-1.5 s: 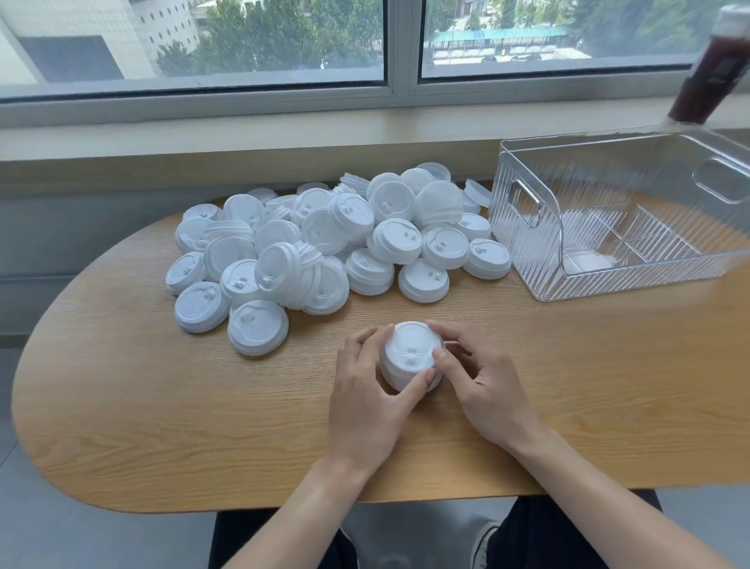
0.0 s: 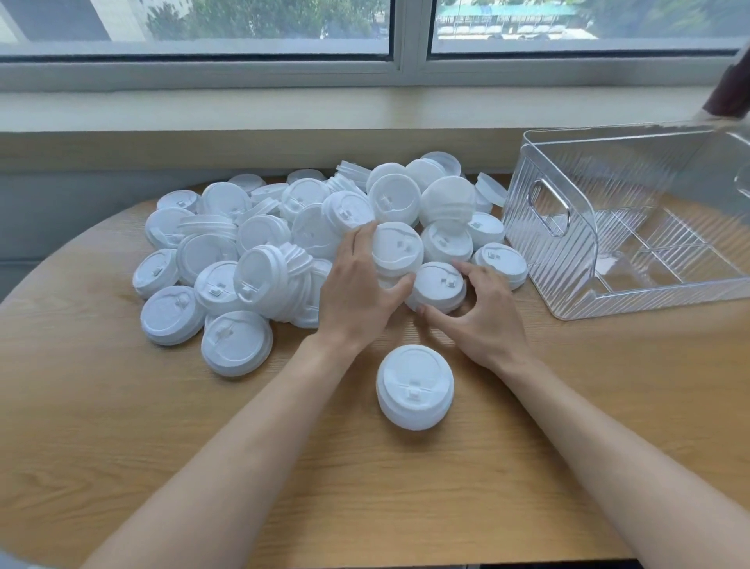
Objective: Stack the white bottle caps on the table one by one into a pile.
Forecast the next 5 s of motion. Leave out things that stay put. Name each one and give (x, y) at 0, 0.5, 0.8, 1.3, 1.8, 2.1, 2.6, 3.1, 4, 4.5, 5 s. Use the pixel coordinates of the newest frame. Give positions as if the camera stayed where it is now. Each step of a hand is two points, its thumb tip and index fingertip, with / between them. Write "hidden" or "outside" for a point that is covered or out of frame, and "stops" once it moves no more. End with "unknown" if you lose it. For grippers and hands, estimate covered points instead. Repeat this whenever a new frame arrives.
white cup lid: (395, 249) (383, 307) (394, 354) (414, 386) (403, 376) (414, 391) hidden hidden hidden hidden hidden
white cup lid: (437, 286) (465, 314) (486, 342) (502, 354) (513, 349) (479, 353) (421, 374) (415, 374) (422, 384) hidden hidden
white cup lid: hidden hidden hidden (379, 339) (379, 339) (379, 339) (379, 339) (380, 336) (398, 349) (415, 376) (406, 361)
left hand: (412, 274)/(372, 222) (398, 338)/(366, 268) (389, 387)/(384, 305) (395, 412)/(416, 336) (406, 394)/(397, 328) (404, 412)/(413, 337) (400, 418)/(402, 337) (368, 351)/(364, 311) (401, 366)/(378, 310) (436, 424)/(412, 332) (424, 399)/(403, 323)
right hand: (421, 309)/(452, 265) (434, 336)/(470, 284) (449, 362)/(491, 309) (474, 362)/(502, 318) (500, 352)/(508, 311) (440, 371)/(479, 314) (376, 394)/(424, 338) (396, 418)/(424, 340) (400, 427)/(427, 345) (411, 429)/(431, 346) (397, 428)/(430, 345)

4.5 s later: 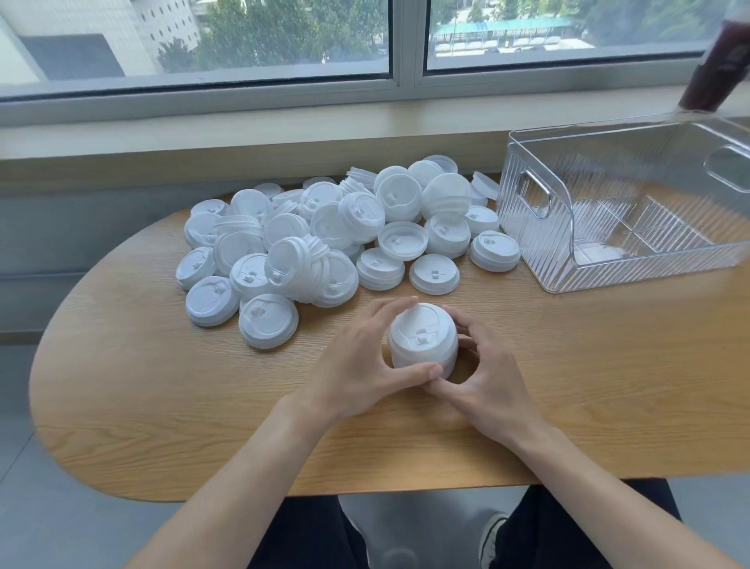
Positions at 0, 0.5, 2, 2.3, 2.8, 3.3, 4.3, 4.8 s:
left hand: (441, 369)/(418, 300) (430, 348)/(411, 291) (432, 362)/(420, 299) (446, 373)/(435, 305) (430, 359)/(415, 311) (435, 362)/(417, 310) (387, 293)/(388, 263) (396, 277)/(370, 244)
right hand: (420, 375)/(435, 311) (409, 376)/(434, 309) (422, 374)/(440, 310) (459, 341)/(448, 302) (452, 335)/(442, 308) (452, 339)/(442, 316) (439, 293)/(459, 260) (425, 290)/(447, 251)

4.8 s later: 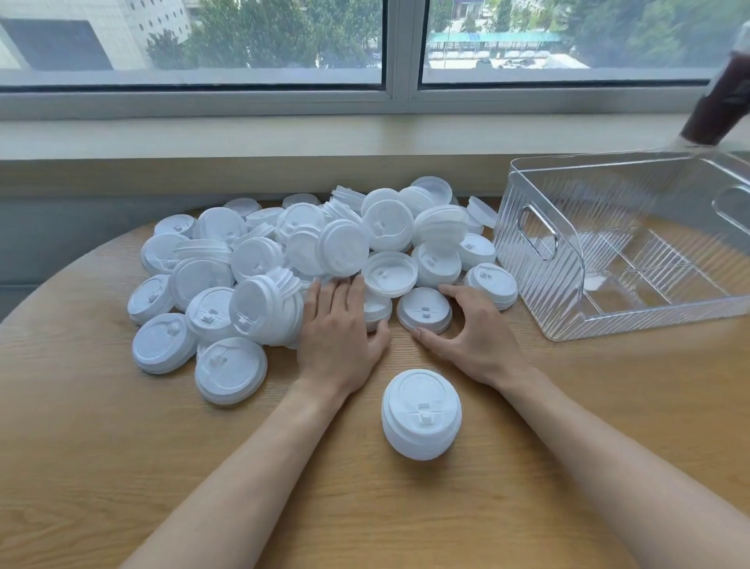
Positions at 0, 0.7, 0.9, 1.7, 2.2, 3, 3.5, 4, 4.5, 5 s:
white cup lid: (424, 311) (456, 337) (456, 357) (442, 416) hidden hidden hidden hidden hidden hidden
white cup lid: (373, 306) (371, 330) (354, 342) (400, 383) (427, 391) (421, 395) (421, 395) (421, 395) hidden hidden
white cup lid: hidden hidden (385, 350) (385, 350) (385, 350) (385, 350) (387, 339) (369, 367) (351, 388) (361, 390)
white cup lid: (491, 285) (491, 285) (491, 285) (491, 285) (491, 285) (491, 285) (476, 285) (475, 331) (426, 401) (421, 402)
left hand: (383, 318)/(354, 278) (396, 359)/(357, 301) (385, 371)/(338, 313) (444, 427)/(389, 342) (471, 439)/(423, 355) (400, 364)/(360, 313) (400, 350)/(369, 307) (377, 377)/(347, 331) (361, 392)/(335, 349) (369, 399)/(342, 348)
right hand: (415, 334)/(440, 288) (441, 359)/(468, 306) (441, 383)/(468, 324) (407, 465)/(440, 360) (471, 438)/(456, 368) (472, 313)/(508, 283) (457, 288)/(496, 264) (457, 347)/(494, 307) (446, 442)/(419, 359) (428, 450)/(418, 376)

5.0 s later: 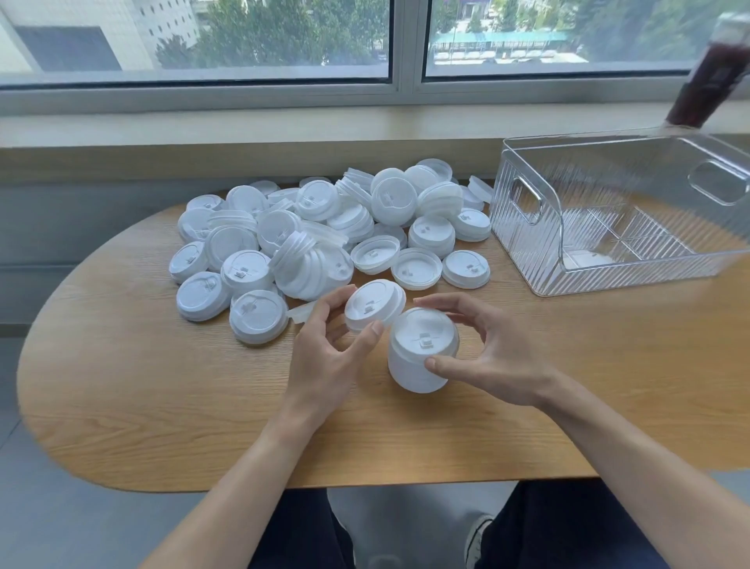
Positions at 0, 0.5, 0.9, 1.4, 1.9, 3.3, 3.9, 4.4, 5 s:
white cup lid: (375, 305) (422, 326) (424, 333) (421, 337) (422, 339) (422, 338) hidden hidden hidden
white cup lid: (465, 269) (465, 269) (465, 269) (465, 269) (465, 269) (469, 282) (422, 334) (421, 335) (424, 343)
white cup lid: (304, 312) (304, 312) (304, 312) (304, 312) (304, 312) (306, 334) (311, 344) (321, 331) (429, 298)
left hand: (380, 324)/(357, 290) (426, 355)/(407, 296) (428, 361)/(412, 305) (417, 362)/(404, 311) (415, 361)/(399, 309) (331, 347)/(306, 303) (338, 367)/(311, 308) (350, 361)/(314, 289) (428, 344)/(403, 260)
right hand: (429, 366)/(420, 309) (466, 330)/(446, 292) (439, 344)/(433, 310) (434, 355)/(429, 314) (436, 350)/(434, 315) (451, 300)/(476, 268) (395, 361)/(422, 307) (405, 353)/(434, 290) (448, 318)/(455, 270)

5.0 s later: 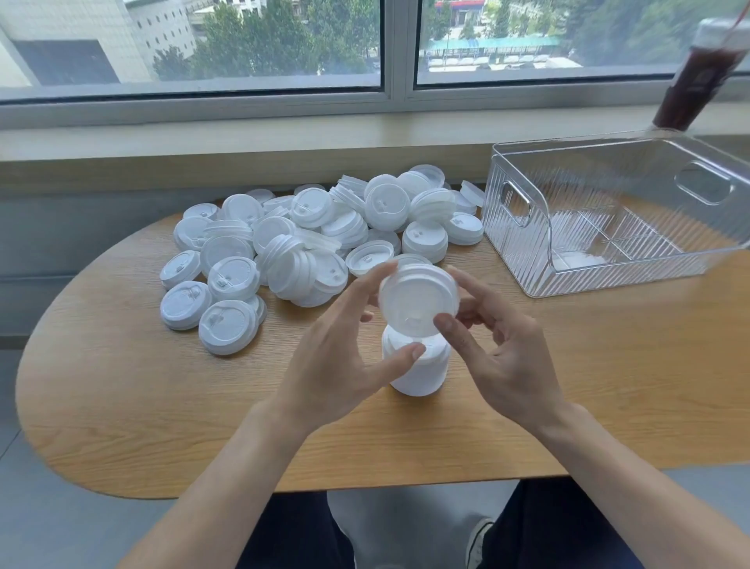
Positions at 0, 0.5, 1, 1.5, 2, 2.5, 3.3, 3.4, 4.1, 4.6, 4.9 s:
white cup lid: (418, 300) (412, 324) (415, 335) (416, 333) (416, 333) (416, 333) (416, 333) (416, 333) hidden hidden hidden
white cup lid: (409, 262) (409, 262) (409, 262) (409, 262) (408, 270) (433, 267) (404, 283) (414, 287) (482, 306) (482, 300) (444, 318)
white cup lid: hidden hidden hidden hidden hidden hidden (390, 284) (390, 288) (414, 331) (420, 336) (406, 336)
left hand: (420, 345)/(394, 264) (425, 351)/(397, 297) (430, 362)/(402, 309) (380, 318)/(381, 296) (375, 305)/(374, 285) (377, 298)/(378, 283) (409, 307)/(391, 259) (414, 314)/(390, 262) (402, 369)/(415, 297) (407, 374)/(421, 290) (421, 349)/(412, 281)
right hand: (439, 320)/(446, 273) (452, 315)/(438, 295) (439, 339)/(431, 317) (447, 309)/(442, 286) (395, 298)/(427, 256) (415, 296)/(442, 250) (389, 338)/(414, 258) (399, 339)/(427, 263) (458, 342)/(486, 280) (451, 326)/(496, 265) (409, 348)/(451, 286)

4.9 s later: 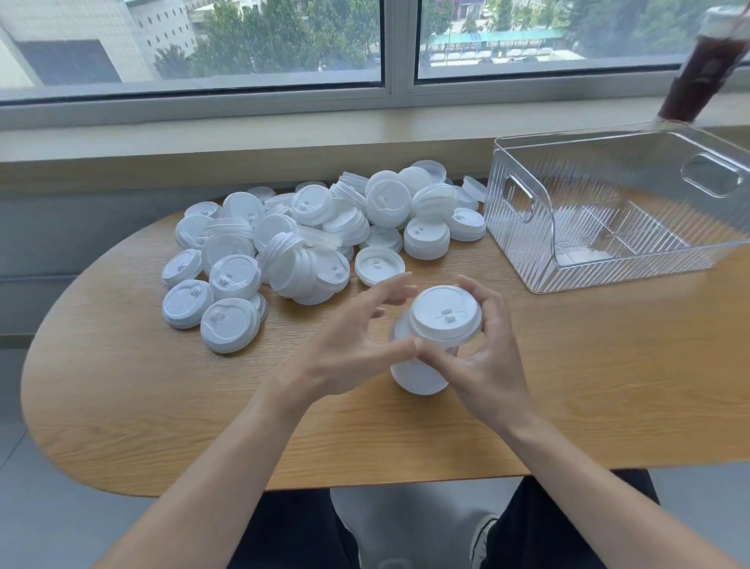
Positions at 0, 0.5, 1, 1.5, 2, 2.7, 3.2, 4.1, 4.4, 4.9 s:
white cup lid: (445, 314) (419, 321) (423, 331) (423, 334) (423, 335) (424, 339) (424, 339) (424, 339) (424, 339) hidden
white cup lid: (380, 266) (380, 266) (380, 266) (380, 266) (380, 266) (380, 266) (378, 253) (378, 294) stops
white cup lid: (427, 237) (427, 237) (427, 237) (427, 237) (427, 237) (427, 237) (425, 232) (465, 273) (438, 299) (422, 332)
left hand: (422, 346)/(413, 278) (430, 347)/(411, 287) (432, 362)/(412, 294) (427, 361)/(406, 304) (430, 362)/(406, 305) (377, 306)/(366, 266) (397, 281)/(367, 244) (397, 316)/(367, 265) stops
right hand: (410, 345)/(452, 283) (404, 364)/(446, 287) (447, 334)/(437, 304) (444, 336)/(436, 310) (448, 338)/(437, 312) (442, 273)/(461, 250) (406, 243)/(445, 224) (451, 294)/(479, 255) (445, 334)/(440, 277) (430, 369)/(422, 309)

